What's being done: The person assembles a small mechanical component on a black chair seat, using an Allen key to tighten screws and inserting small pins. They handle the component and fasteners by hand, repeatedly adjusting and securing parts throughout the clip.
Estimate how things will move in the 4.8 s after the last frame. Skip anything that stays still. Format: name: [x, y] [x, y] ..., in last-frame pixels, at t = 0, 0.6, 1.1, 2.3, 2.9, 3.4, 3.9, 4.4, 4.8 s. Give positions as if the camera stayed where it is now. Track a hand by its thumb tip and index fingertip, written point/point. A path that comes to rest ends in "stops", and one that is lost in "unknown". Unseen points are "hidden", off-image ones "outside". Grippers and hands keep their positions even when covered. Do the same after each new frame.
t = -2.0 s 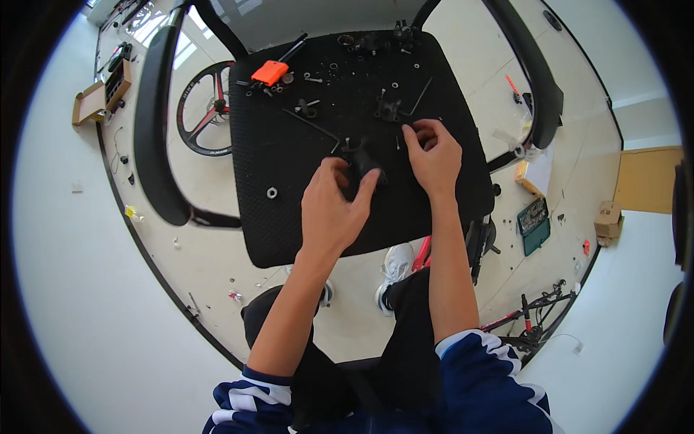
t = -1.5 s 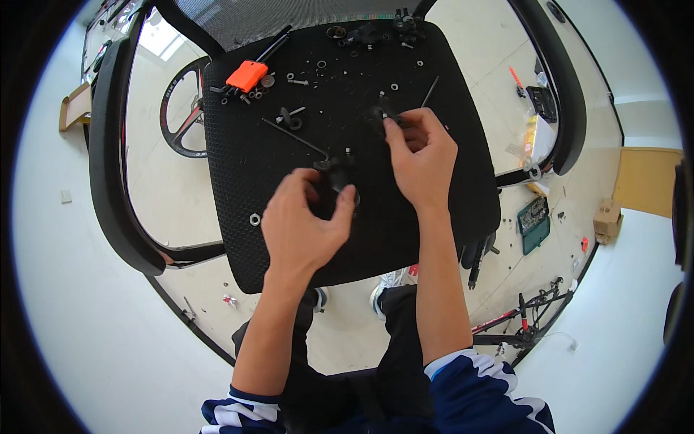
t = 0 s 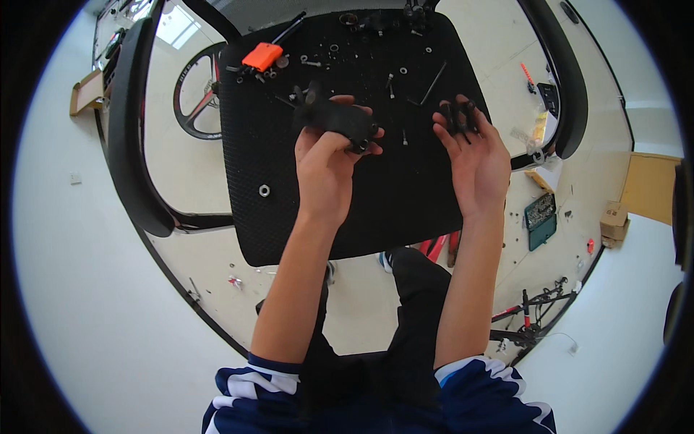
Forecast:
black bicycle stem body: [338, 119] [335, 134] [317, 128] [312, 135] [313, 135] [315, 136] [321, 133] [349, 140] [347, 145]
black four-hole stem faceplate: [460, 117] [367, 145] [360, 138] [358, 150] [364, 156] [357, 155] [427, 124] [371, 128] [365, 132]
left hand: [343, 130]/[351, 100] [305, 107]/[339, 106] [275, 114]/[320, 106] [302, 121]/[306, 109] [302, 117]/[314, 105] [303, 116]/[316, 105] [344, 137]/[333, 113] [351, 155]/[348, 125] [361, 160]/[353, 122]
right hand: [483, 113]/[460, 99] [381, 146]/[367, 118] [362, 145]/[361, 122] [350, 160]/[354, 134] [359, 163]/[362, 127] [354, 160]/[356, 132] [435, 126]/[419, 96] [361, 148]/[380, 105] [352, 151]/[367, 114]

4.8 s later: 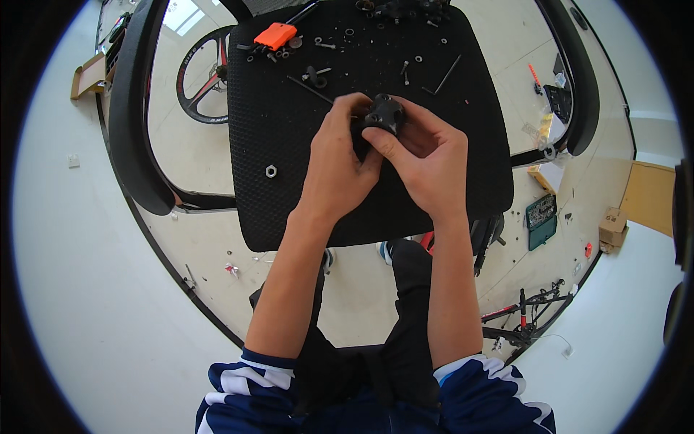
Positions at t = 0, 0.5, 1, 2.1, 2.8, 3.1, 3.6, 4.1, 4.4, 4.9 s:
black bicycle stem body: [362, 128] [367, 128] [349, 118] [367, 131] [363, 151] [364, 155] [352, 161] [352, 168] stops
black four-hole stem faceplate: [383, 115] [391, 113] [467, 92] [389, 126] [381, 147] [380, 152] [372, 155] [374, 162] [377, 164] [380, 161]
small socket bolt: hidden hidden [417, 124] [417, 124] [417, 124] [417, 124] [417, 124] [407, 118] [396, 146] [386, 143]
left hand: [375, 144]/[369, 106] [379, 144]/[364, 108] [355, 103]/[364, 105] [388, 149]/[370, 101] [375, 174]/[369, 122] [370, 175]/[366, 127] [359, 175]/[366, 135] [360, 181]/[366, 140] [365, 182]/[372, 143] [366, 182]/[373, 140]
right hand: [370, 133]/[385, 98] [400, 109]/[395, 94] [485, 97]/[448, 79] [388, 148]/[393, 104] [391, 169]/[385, 122] [389, 176]/[382, 123] [430, 147]/[432, 112] [413, 132]/[415, 124] [408, 151]/[407, 140] [392, 145]/[391, 136]

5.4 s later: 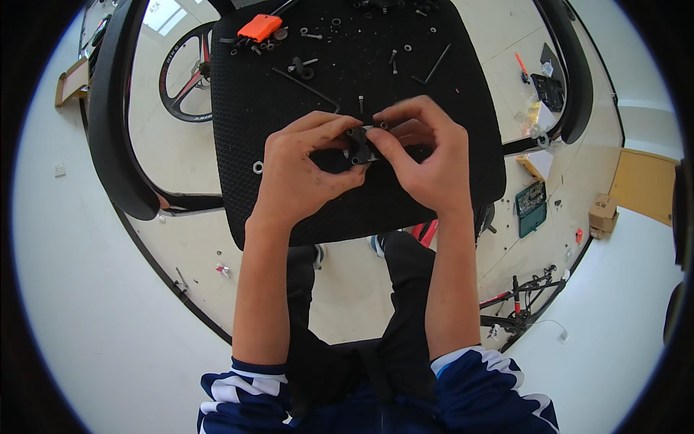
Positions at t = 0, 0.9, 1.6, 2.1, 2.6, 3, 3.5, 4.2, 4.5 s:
black bicycle stem body: [337, 156] [343, 155] [343, 149] [348, 140] [346, 147] [349, 142] [351, 140] [353, 148] [356, 146]
black four-hole stem faceplate: [363, 145] [370, 143] [367, 136] [373, 127] [375, 134] [375, 130] [375, 128] [378, 139] [380, 136]
small socket bolt: [382, 126] [383, 124] [380, 116] [389, 108] [392, 114] [389, 110] [388, 108] [396, 120] [392, 111]
small socket bolt: [361, 103] [361, 103] [398, 141] [394, 132] [394, 136] [393, 140] [392, 136] hidden hidden
left hand: [358, 167]/[361, 121] [360, 166]/[359, 120] [360, 160]/[358, 114] [368, 154]/[364, 108] [368, 158]/[366, 113] [367, 155]/[364, 111] [370, 154]/[365, 110] [378, 161]/[372, 118] [384, 164]/[371, 123]
right hand: [383, 126]/[383, 118] [374, 99]/[377, 91] [402, 145]/[403, 130] [402, 142]/[403, 128] [395, 136]/[405, 137] [400, 141]/[407, 139] [399, 138]/[408, 134] [401, 148]/[405, 141] [408, 141]/[416, 142]

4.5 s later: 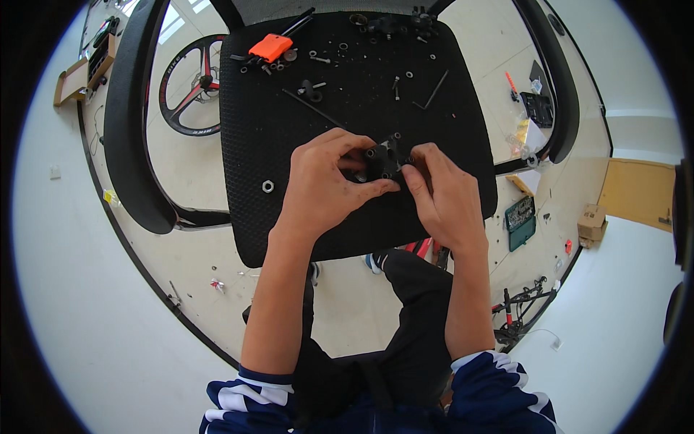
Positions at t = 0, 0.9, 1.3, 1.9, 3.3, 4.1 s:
black bicycle stem body: [361, 168] [364, 168] [375, 173] [372, 157] [362, 174] [364, 165]
black four-hole stem faceplate: [384, 159] [394, 170] [395, 166] [394, 152] [381, 172] [386, 161]
small socket bolt: [397, 92] [397, 92] [397, 92] [394, 92] [394, 154] [399, 147]
left hand: [387, 185]/[376, 147] [396, 163]/[387, 139] [401, 179]/[393, 156] [392, 180]/[381, 140] [382, 188]/[379, 162] [384, 182]/[377, 145]
right hand: [409, 164]/[416, 165] [405, 160]/[406, 159] [406, 152]/[408, 159] [392, 101]/[404, 98] [403, 152]/[408, 156] [409, 149]/[412, 151]

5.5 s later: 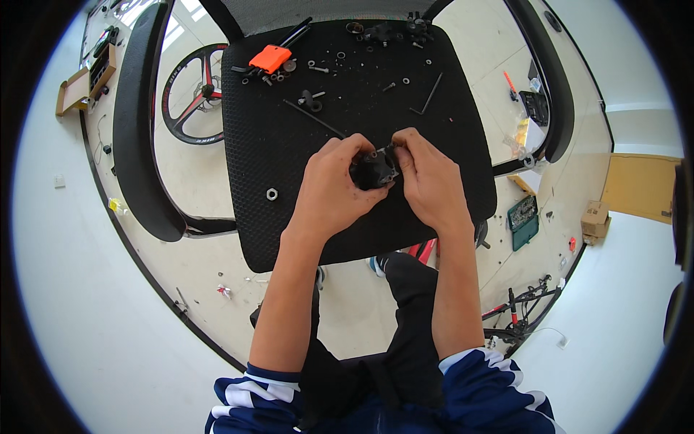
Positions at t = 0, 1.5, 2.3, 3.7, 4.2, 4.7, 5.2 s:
black four-hole stem faceplate: [384, 165] [384, 163] [378, 180] [385, 177] [380, 173] stops
small socket bolt: [389, 86] [389, 86] [402, 168] [394, 164] stops
black Allen key: [432, 94] [432, 94] [432, 94] [432, 94] [432, 94] [432, 94] [422, 114]
right hand: [401, 148]/[399, 143] [393, 130]/[397, 132] [407, 171]/[408, 162] [400, 166]/[410, 173] [401, 160]/[408, 169] [418, 120]/[421, 124] [423, 120]/[422, 114]

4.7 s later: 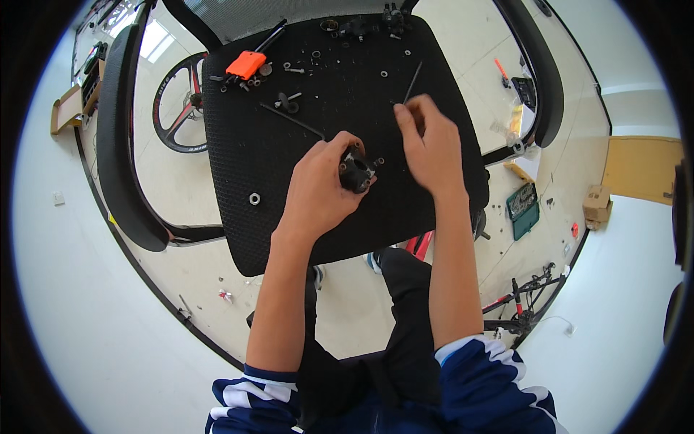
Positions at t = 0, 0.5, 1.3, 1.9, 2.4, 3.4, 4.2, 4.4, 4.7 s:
black bicycle stem body: [350, 171] [348, 172] [353, 173] [348, 174] [350, 174] [331, 173] [339, 172] stops
black Allen key: [413, 84] [403, 107] [411, 118] [395, 124] [395, 124] [376, 122] [380, 122] [377, 119] [386, 126]
left hand: [368, 183]/[357, 154] [367, 181]/[354, 151] [368, 184]/[357, 156] [365, 185]/[353, 155] [365, 188]/[358, 149] [352, 154]/[357, 138] [361, 159]/[362, 143] [365, 159]/[366, 145] [357, 158]/[361, 143]
right hand: [400, 113]/[404, 117] [405, 112]/[405, 107] [397, 120]/[395, 113] [372, 130]/[376, 121] [367, 131]/[370, 124] [360, 137]/[364, 120] [369, 137]/[375, 121] [366, 135]/[374, 111] [370, 138]/[367, 120]

